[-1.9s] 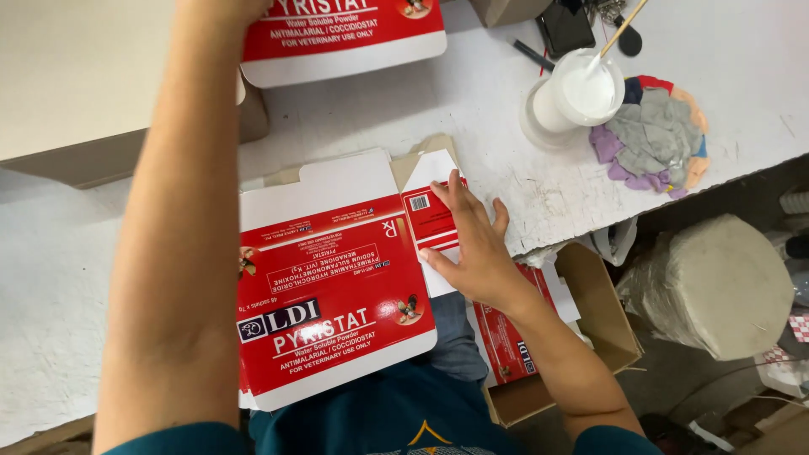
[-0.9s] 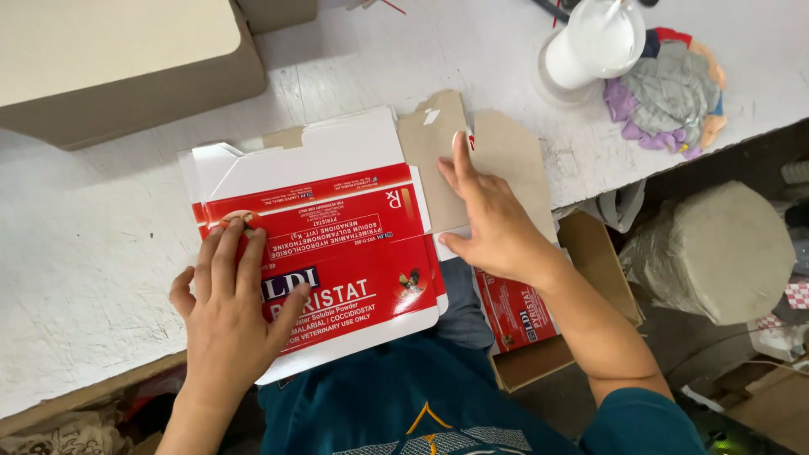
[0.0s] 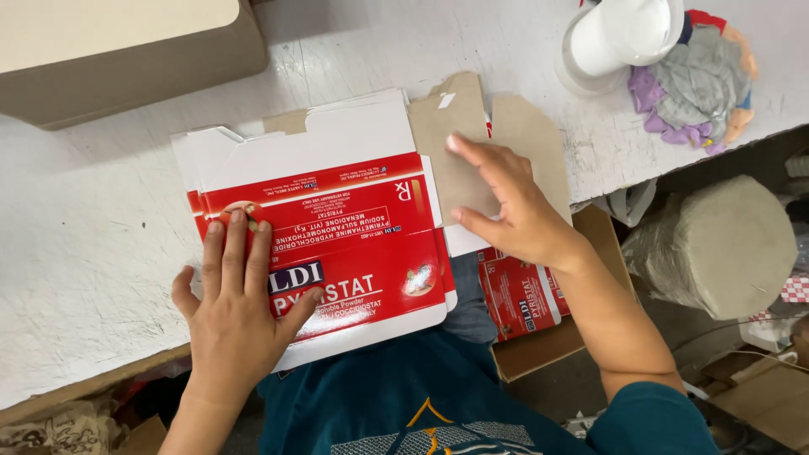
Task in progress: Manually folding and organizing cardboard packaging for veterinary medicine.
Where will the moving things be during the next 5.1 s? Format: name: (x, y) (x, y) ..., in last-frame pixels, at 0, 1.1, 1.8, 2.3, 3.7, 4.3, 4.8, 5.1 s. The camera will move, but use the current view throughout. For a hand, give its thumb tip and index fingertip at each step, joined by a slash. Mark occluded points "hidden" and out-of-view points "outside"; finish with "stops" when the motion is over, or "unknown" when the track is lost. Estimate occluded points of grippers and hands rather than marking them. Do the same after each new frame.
red and white Pyristat carton: hidden hidden hidden hidden hidden outside (323, 275) (321, 247)
left hand: (317, 293)/(260, 229) (314, 292)/(258, 228) (319, 291)/(262, 229) (317, 291)/(259, 231) outside outside (252, 271)/(203, 208) (266, 281)/(235, 226)
right hand: (454, 218)/(458, 132) (469, 246)/(437, 226) (468, 203)/(476, 135) (453, 211)/(469, 149) (449, 212)/(472, 148) (471, 214)/(483, 144) (466, 212)/(493, 152) (472, 221)/(465, 160)

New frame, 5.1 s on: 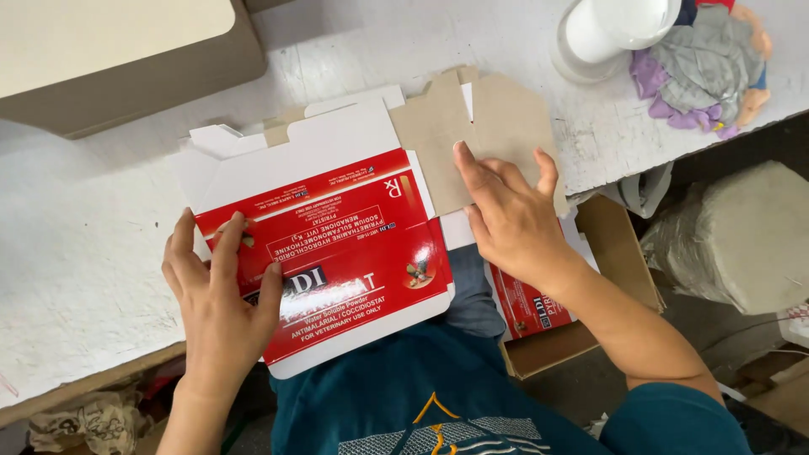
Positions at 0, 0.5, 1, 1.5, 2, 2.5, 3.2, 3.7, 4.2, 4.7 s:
left hand: (272, 271)/(240, 218) (297, 271)/(249, 224) stops
right hand: (472, 207)/(461, 145) (461, 218)/(472, 134) (458, 208)/(457, 125) (445, 175)/(414, 168) (460, 222)/(429, 214) (497, 209)/(470, 182) (530, 236)/(533, 197) (507, 225)/(505, 199) (530, 178)/(569, 107) (451, 200)/(467, 136)

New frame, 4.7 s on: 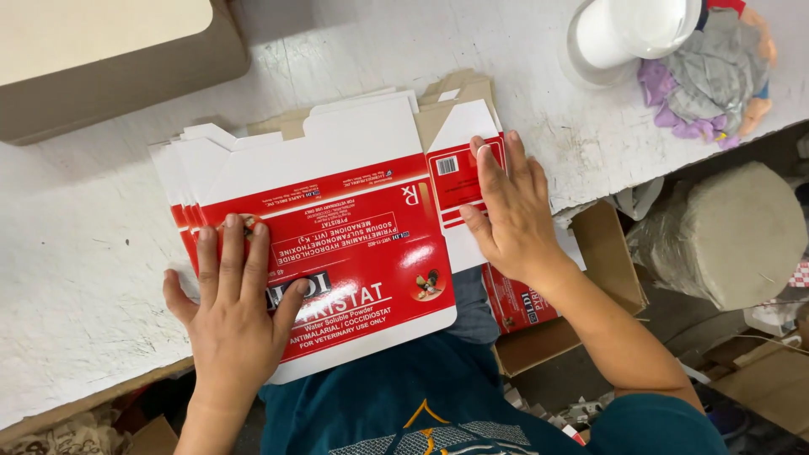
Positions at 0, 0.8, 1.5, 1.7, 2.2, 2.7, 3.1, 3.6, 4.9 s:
stack of flat red and white cartons: (312, 238) (312, 238) (312, 238) (326, 248) (304, 282) (244, 194) (261, 247) (300, 243) (300, 237)
red and white Pyristat carton: (324, 236) (330, 240) (330, 240) (333, 252) (303, 289) (237, 236) (259, 267) (300, 249) (302, 240)
left hand: (303, 288)/(257, 230) (327, 267)/(288, 213) (360, 250)/(286, 182) (254, 237)/(177, 206) (194, 303)/(203, 288) outside (55, 265)/(124, 281) (285, 263)/(208, 213) (393, 230)/(363, 177)
right hand: (463, 210)/(486, 147) (452, 210)/(484, 141) (468, 200)/(493, 131) (463, 194)/(502, 113) (440, 196)/(513, 96) (521, 168)/(614, 70) (511, 175)/(582, 67) (453, 160)/(494, 90) (466, 152)/(500, 96)

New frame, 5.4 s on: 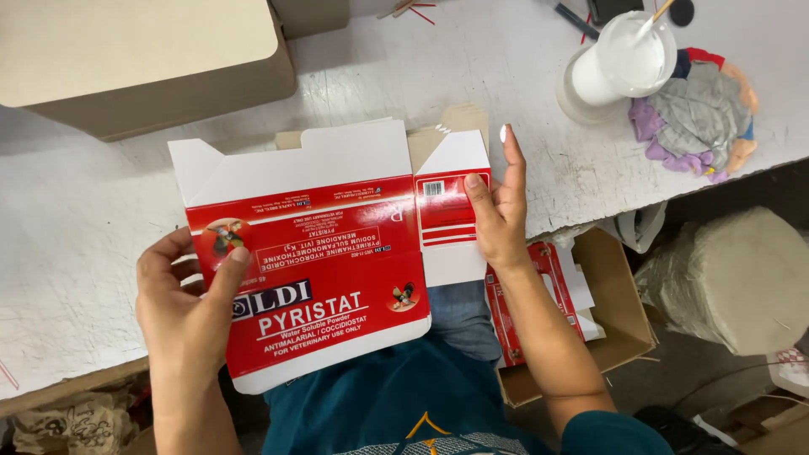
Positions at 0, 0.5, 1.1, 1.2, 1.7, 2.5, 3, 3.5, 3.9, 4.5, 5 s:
stack of flat red and white cartons: (313, 253) (309, 253) (257, 272) (284, 262) (318, 283) (288, 201) (272, 249) (339, 261) stops
red and white Pyristat carton: (310, 255) (304, 256) (520, 187) (634, 113) (326, 268) (303, 210) (285, 238) (344, 257) stops
left hand: (245, 250)/(194, 234) (238, 255)/(186, 228) (164, 269)/(173, 242) (197, 254)/(202, 228) (186, 247)/(241, 220) (186, 269)/(154, 239) (190, 268)/(174, 245) (315, 292)/(253, 237) (317, 294)/(259, 239) (21, 54)/outside outside
right hand: (471, 177)/(505, 129) (472, 175)/(509, 130) (558, 195)/(634, 137) (554, 194)/(629, 135) (490, 195)/(543, 142) (531, 195)/(606, 109) (505, 192)/(610, 81) (468, 202)/(519, 131) (441, 239)/(477, 169) (449, 231)/(475, 167) (461, 231)/(497, 159)

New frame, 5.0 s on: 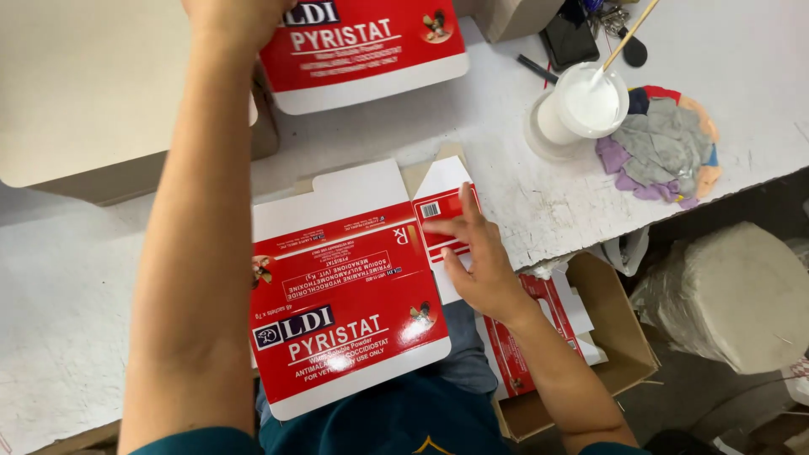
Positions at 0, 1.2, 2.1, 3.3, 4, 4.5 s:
red and white Pyristat carton: (360, 32) (338, 278) stops
left hand: outside (306, 311)/(271, 274) (361, 387)/(338, 309) (368, 388)/(330, 312) stops
right hand: (444, 253)/(468, 184) (458, 264)/(463, 182) (547, 138)/(581, 108) (526, 204)/(507, 187) (445, 213)/(422, 208) (512, 237)/(487, 218)

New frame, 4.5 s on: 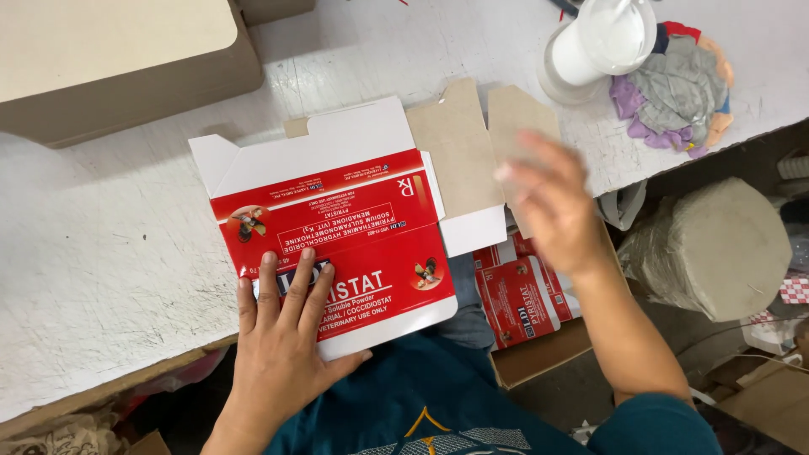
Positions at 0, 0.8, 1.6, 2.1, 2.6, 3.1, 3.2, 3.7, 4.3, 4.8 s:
red and white Pyristat carton: hidden hidden hidden hidden outside (335, 229) stops
left hand: (371, 355)/(327, 272) (323, 306)/(275, 246) (80, 168)/(7, 161) outside outside (297, 261)/(248, 207) (298, 260)/(253, 213) (306, 280)/(258, 227) stops
right hand: (527, 196)/(505, 173) (449, 203)/(466, 144) (436, 211)/(463, 139) (441, 210)/(468, 136) (457, 210)/(491, 131) (462, 212)/(496, 116) (462, 220)/(488, 120) (463, 204)/(457, 134) (461, 177)/(429, 161) (475, 234)/(445, 220)

